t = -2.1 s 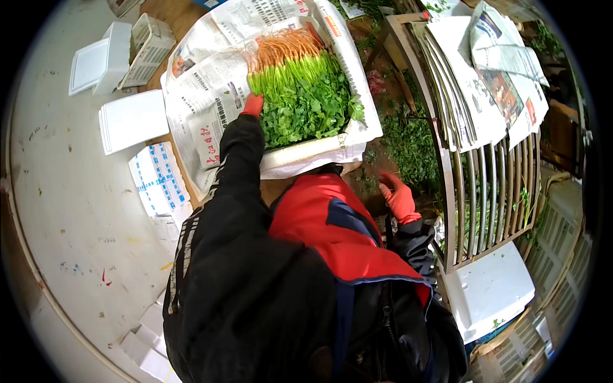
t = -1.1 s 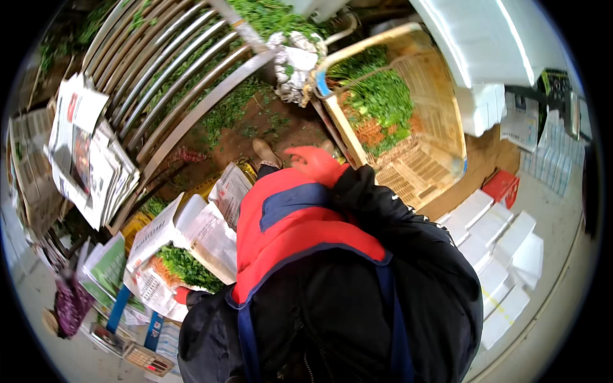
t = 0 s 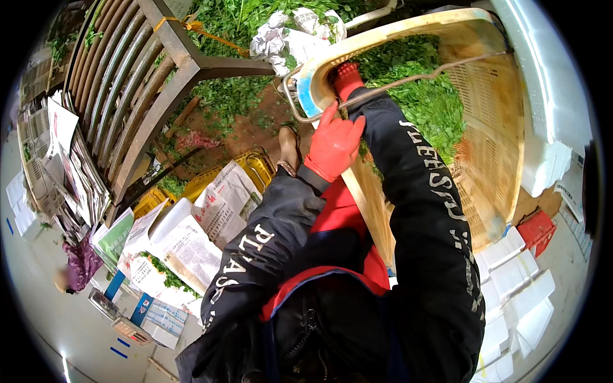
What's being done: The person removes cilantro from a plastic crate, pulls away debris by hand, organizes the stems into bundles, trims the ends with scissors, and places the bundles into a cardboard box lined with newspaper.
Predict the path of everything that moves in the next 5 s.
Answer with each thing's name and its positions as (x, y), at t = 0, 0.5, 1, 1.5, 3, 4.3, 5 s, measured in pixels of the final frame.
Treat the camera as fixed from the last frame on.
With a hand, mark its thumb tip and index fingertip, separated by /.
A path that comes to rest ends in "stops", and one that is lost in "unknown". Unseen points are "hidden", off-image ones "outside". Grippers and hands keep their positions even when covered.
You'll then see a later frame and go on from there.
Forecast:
cilantro bunch with orange roots: (383, 57) (382, 59) (385, 73) (386, 70) (418, 98) (115, 151) (138, 109)
left hand: (352, 136)/(365, 120) (352, 137)/(363, 120) (352, 137)/(364, 120) (351, 139)/(363, 122) (385, 79)/(372, 55) (106, 143)/(115, 112) (144, 139)/(143, 126)
right hand: (335, 81)/(338, 72) (338, 76)/(342, 67) (388, 98)/(386, 92) (342, 73)/(344, 70) (450, 92)/(451, 86) (74, 40)/(75, 52) (170, 51)/(185, 32)

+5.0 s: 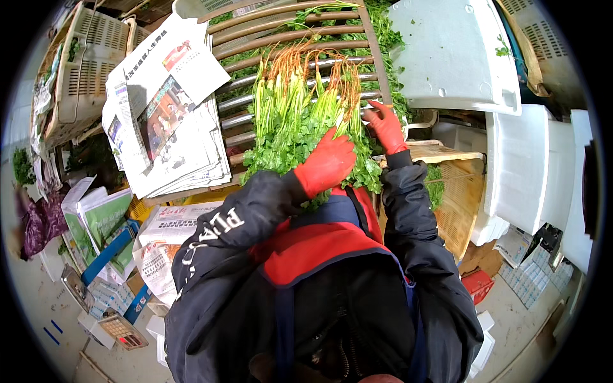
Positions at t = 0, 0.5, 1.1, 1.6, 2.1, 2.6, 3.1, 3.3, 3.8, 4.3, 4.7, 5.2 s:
cilantro bunch with orange roots: (305, 123) (292, 130) (285, 127) (283, 124) (287, 123) (287, 118) (293, 124) (292, 121) (291, 119) (301, 118) stops
left hand: (337, 159)/(338, 150) (321, 150)/(324, 132) (321, 130)/(325, 115) (318, 133)/(319, 112) (320, 121)/(318, 106) (314, 107)/(311, 108) (310, 118)/(309, 113) (307, 118)/(305, 109) (312, 120)/(307, 108) (293, 105)/(285, 92) (295, 108)/(287, 99) (294, 107)/(286, 97)
right hand: (365, 112)/(368, 102) (355, 102)/(364, 91) (326, 93)/(336, 83) (363, 79)/(355, 83) (347, 88)/(343, 91) (364, 97)/(364, 96) (323, 102)/(333, 103) (312, 106)/(327, 88) (348, 89)/(346, 88) (302, 80)/(310, 82) (308, 84)/(303, 79) (312, 90)/(312, 92)

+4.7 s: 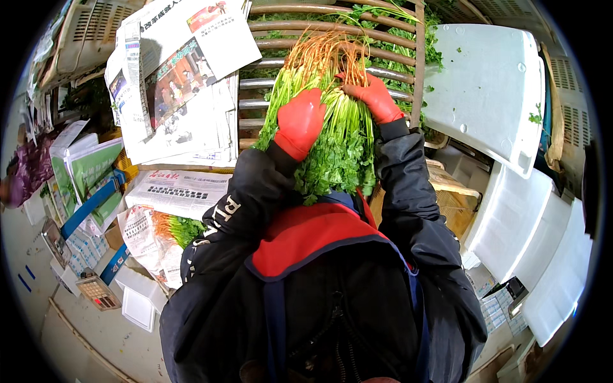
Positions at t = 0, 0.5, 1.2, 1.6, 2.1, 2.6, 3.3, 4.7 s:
cilantro bunch with orange roots: (326, 115) (326, 118) (325, 115) (324, 114) (325, 114) (330, 117) (353, 129) (327, 106)
left hand: (324, 107)/(318, 94) (324, 105)/(318, 93) (320, 97)/(309, 87) (308, 94)/(299, 88) (312, 91)/(306, 92) (305, 90)/(306, 83) (308, 87)/(278, 58) (297, 73)/(292, 69)
right hand: (346, 86)/(340, 77) (348, 94)/(346, 94) (349, 103)/(345, 101) (333, 76)/(335, 76) (333, 78)/(332, 71) (346, 89)/(340, 79) (372, 89)/(368, 92) (321, 63)/(316, 53)

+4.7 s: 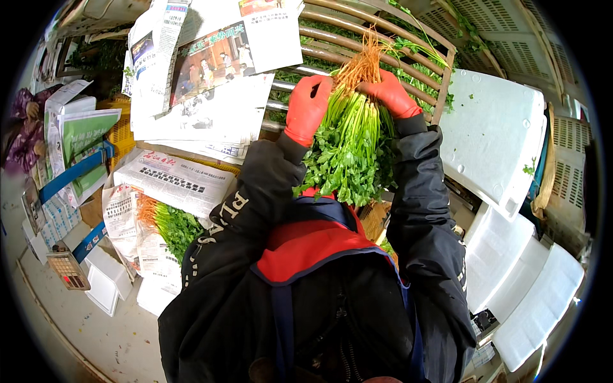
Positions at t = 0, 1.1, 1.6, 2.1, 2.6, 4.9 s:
cilantro bunch with orange roots: (352, 126) (354, 129) (345, 133) (366, 124) (482, 88) (399, 131)
loose cilantro sprigs: hidden hidden hidden (313, 35) outside outside
left hand: (333, 87)/(327, 82) (338, 101)/(335, 72) (345, 88)/(341, 72) (312, 3)/(306, 6) (317, 1)/outside (394, 125)/(417, 132)
right hand: (357, 84)/(352, 72) (344, 85)/(340, 78) (353, 92)/(351, 85) (424, 81)/(420, 81) (503, 117)/(502, 110) (378, 162)/(375, 152)

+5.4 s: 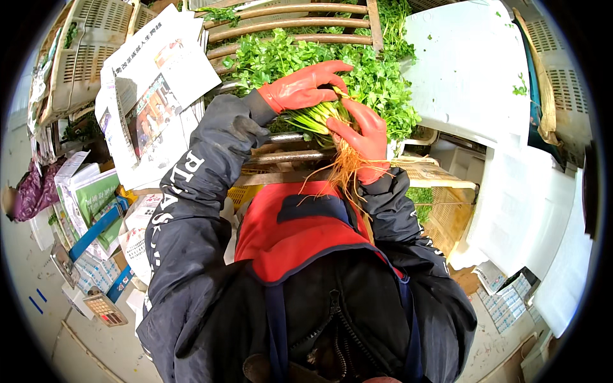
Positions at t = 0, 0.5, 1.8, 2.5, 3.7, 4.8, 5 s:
cilantro bunch with orange roots: (330, 101) (326, 98) (395, 110) (336, 117) (201, 268) (203, 252) (205, 255)
left hand: (334, 98)/(344, 94) (336, 100)/(349, 95) (215, 53)/(243, 31) (331, 115)/(300, 105) (187, 290)/(184, 290) (208, 256)/(199, 258) (202, 257)/(194, 257)
right hand: (336, 133)/(329, 118) (333, 126)/(330, 113) (445, 16)/(433, 19) (354, 96)/(364, 83) (190, 276)/(189, 265) (200, 268)/(199, 263) (205, 290)/(199, 287)

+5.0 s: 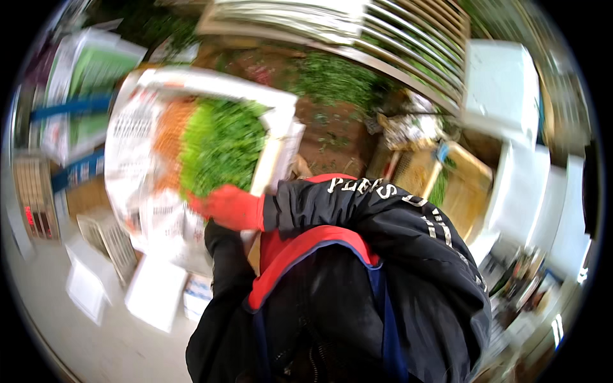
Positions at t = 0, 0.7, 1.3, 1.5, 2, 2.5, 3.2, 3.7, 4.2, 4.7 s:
cilantro bunch with orange roots: hidden (422, 192) (422, 192) (421, 191) (427, 194) (425, 193) (423, 194) (440, 192) (434, 183) (442, 185)
left hand: (198, 183)/(186, 182) (362, 160)/(363, 150) (395, 213)/(397, 210) (401, 213)/(404, 211) (413, 212)/(412, 209) (406, 164)/(401, 154) (401, 179)/(396, 165) (438, 186)/(441, 179) (446, 167)/(449, 164) (438, 193)/(441, 189)
right hand: (216, 208)/(207, 200) (390, 233)/(392, 227) (397, 206)/(395, 205) (400, 199)/(398, 202) (405, 193)/(398, 194) (405, 193)/(399, 194) (398, 186)/(395, 186) (414, 196)/(420, 182) (412, 181)/(413, 168) (435, 193)/(440, 189)

